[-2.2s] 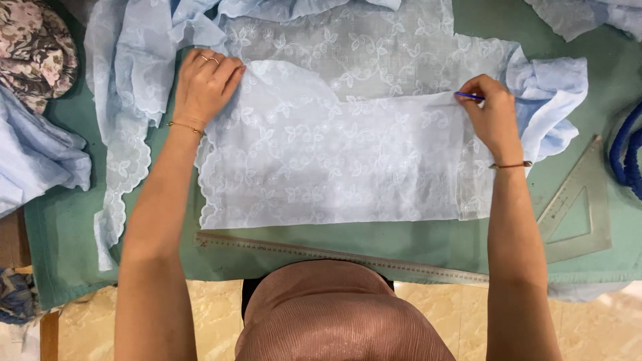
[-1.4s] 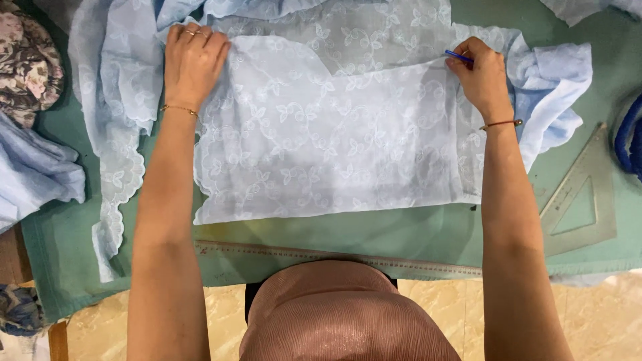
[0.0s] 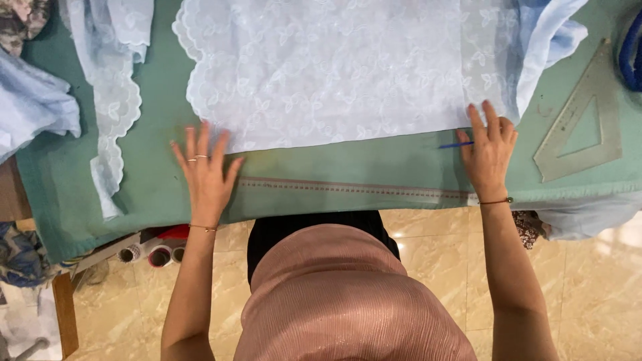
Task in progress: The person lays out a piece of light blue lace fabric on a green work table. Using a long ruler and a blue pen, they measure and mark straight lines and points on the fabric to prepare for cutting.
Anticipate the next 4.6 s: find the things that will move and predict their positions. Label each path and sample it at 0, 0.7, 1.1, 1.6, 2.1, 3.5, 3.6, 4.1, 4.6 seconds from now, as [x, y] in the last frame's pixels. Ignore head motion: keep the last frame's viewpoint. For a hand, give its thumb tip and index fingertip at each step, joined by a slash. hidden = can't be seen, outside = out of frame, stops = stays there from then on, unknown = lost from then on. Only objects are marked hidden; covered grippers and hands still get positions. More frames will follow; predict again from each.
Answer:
light blue lace fabric: [341, 65] [326, 72] [321, 69] [320, 66] [322, 65] [323, 52] [321, 49] [320, 51] [325, 55]
blue pen: [457, 145] [448, 145] [448, 146] [447, 144] [450, 143] outside [408, 16] [382, 51] [384, 53]
left hand: [238, 156]/[223, 132] [198, 143]/[194, 141] [209, 137]/[201, 140] [208, 134]/[201, 139] [206, 140]/[200, 148] [263, 41]/[249, 13] [263, 38]/[249, 11] [246, 3]/outside [253, 1]/outside
right hand: [459, 133]/[471, 111] [454, 131]/[454, 117] [454, 131]/[454, 118] [453, 130]/[450, 117] [456, 130]/[455, 122] outside [412, 7]/outside [380, 41]/[386, 18] [383, 43]/[389, 19]

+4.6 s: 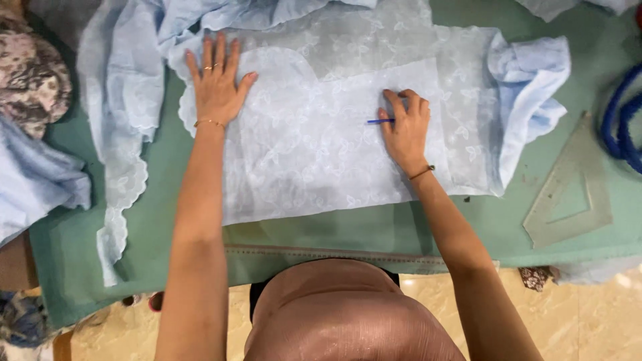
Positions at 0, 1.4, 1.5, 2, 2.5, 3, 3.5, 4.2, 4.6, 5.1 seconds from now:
light blue lace fabric: [326, 135] [351, 152] stops
blue pen: [382, 121] [384, 265] [384, 279] [414, 303] [416, 280] [410, 277] [409, 277] [422, 296] [420, 266] [545, 218]
long clear ruler: [343, 256] [356, 261] [356, 266] [375, 242] [409, 206] [407, 202] [406, 200] [392, 236] [396, 251] [392, 243]
left hand: [258, 77]/[240, 42] [319, 273]/[308, 249] [318, 269]/[305, 250] [359, 230]/[350, 204] [398, 203]/[403, 172] [393, 196]/[401, 171] [394, 195]/[402, 172] [398, 236]/[405, 217] [372, 259]/[379, 245] [381, 249]/[386, 235]
right hand: [381, 112]/[386, 92] [375, 256]/[380, 235] [374, 274]/[381, 252] [398, 285]/[405, 263] [410, 267]/[424, 248] [406, 263]/[420, 246] [403, 265]/[418, 247] [411, 277]/[425, 259] [416, 266]/[419, 244] [532, 219]/[562, 219]

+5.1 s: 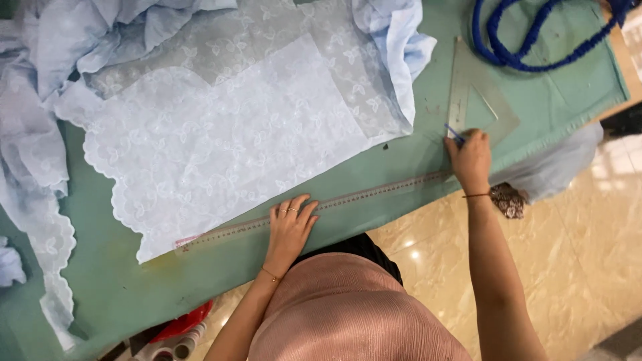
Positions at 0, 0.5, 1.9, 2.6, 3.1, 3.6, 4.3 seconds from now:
blue pen: [455, 134] [467, 121] [355, 186] [362, 175] stops
translucent triangular set square: [475, 102] [475, 108] [304, 132] stops
left hand: [316, 218]/[314, 203] [325, 217]/[322, 204] [270, 175]/[261, 164] [280, 180]/[265, 164] [272, 177]/[267, 166] stops
right hand: [445, 140]/[468, 129] [450, 129]/[468, 134] [347, 181]/[353, 153] [353, 175]/[356, 148] [352, 175]/[354, 147] [352, 175]/[355, 146] [359, 175]/[357, 142]

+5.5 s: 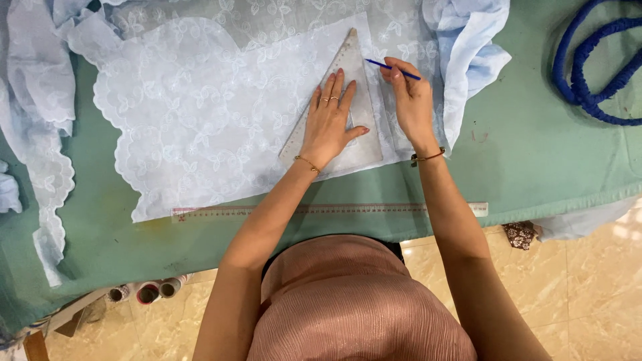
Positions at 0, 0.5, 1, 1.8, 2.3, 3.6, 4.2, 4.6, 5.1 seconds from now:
blue pen: [393, 69] [384, 53] [401, 120] [401, 125] [414, 160] [576, 188] [402, 252] [401, 248] [413, 246]
long clear ruler: [330, 211] [330, 211] [330, 211] [330, 211] [330, 211] [333, 208] [364, 164] [373, 159] [374, 158]
translucent triangular set square: [338, 120] [338, 120] [336, 118] [336, 120] [339, 114] [526, 145] stops
left hand: [368, 133]/[352, 83] [363, 136]/[356, 73] [364, 135]/[357, 76] [364, 137]/[357, 79] [362, 154]/[346, 116] [335, 222]/[322, 207] [370, 190]/[365, 149] [374, 184]/[368, 137] [374, 183]/[369, 136]
right hand: [394, 69]/[387, 60] [384, 55]/[378, 46] [398, 115]/[393, 119] [397, 123]/[395, 122] [410, 147]/[397, 142] [552, 185]/[567, 180] [388, 242]/[398, 228] [384, 240]/[400, 224] [391, 235]/[404, 220]

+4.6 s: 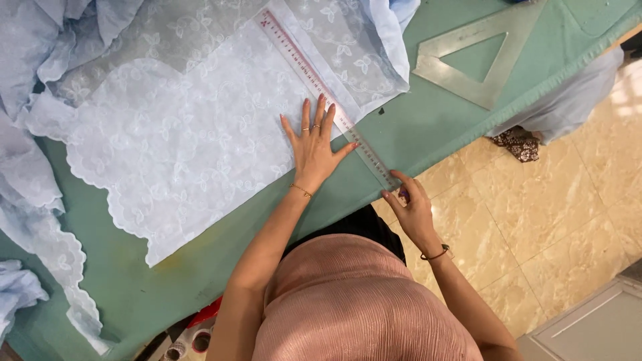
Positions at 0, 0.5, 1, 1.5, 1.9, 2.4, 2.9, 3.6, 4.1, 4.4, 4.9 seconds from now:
blue pen: [403, 194] [411, 186] [377, 112] [384, 120] [426, 183] [358, 203] [336, 347] [279, 235] [266, 219] [268, 217] [330, 155]
long clear ruler: [346, 125] [346, 122] [346, 124] [351, 123] [352, 124] [223, 134] [145, 309] [192, 203] [202, 191] [207, 190] [208, 188]
left hand: [355, 146]/[331, 105] [355, 145]/[331, 104] [356, 145]/[332, 104] [360, 145]/[336, 106] [361, 145]/[336, 106] [258, 155]/[255, 140] outside [199, 191]/[187, 175] [221, 178]/[218, 165] [222, 179]/[220, 164] [228, 176]/[222, 160]
right hand: [385, 193]/[394, 172] [388, 184]/[394, 166] [384, 106]/[373, 108] [383, 110]/[378, 120] [404, 173]/[405, 171] [332, 208]/[334, 195] [350, 251]/[345, 242] [256, 228]/[247, 216] [241, 229]/[230, 215] [244, 227]/[235, 213] [335, 147]/[314, 143]

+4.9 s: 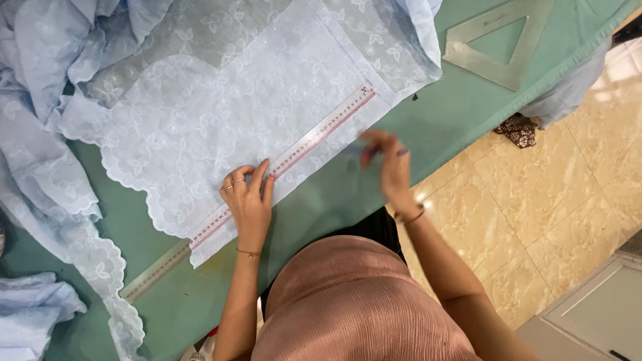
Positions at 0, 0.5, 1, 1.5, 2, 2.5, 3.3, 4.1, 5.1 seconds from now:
blue pen: [381, 151] [424, 98] [395, 92] [392, 87] [389, 87] [368, 103] [320, 138] [322, 139] [261, 192]
left hand: [273, 179]/[267, 163] [293, 179]/[289, 164] [300, 181]/[287, 163] [303, 183]/[287, 163] [304, 183]/[288, 163] [300, 184]/[285, 165] [301, 189]/[283, 169] [303, 189]/[285, 169] [269, 227]/[239, 219]
right hand: [391, 142]/[361, 140] [423, 90]/[415, 94] [384, 88]/[387, 93] [382, 83]/[383, 89] [378, 85]/[381, 89] [354, 104]/[355, 109] [307, 140]/[312, 142] [310, 140]/[316, 142] [247, 197]/[256, 194]

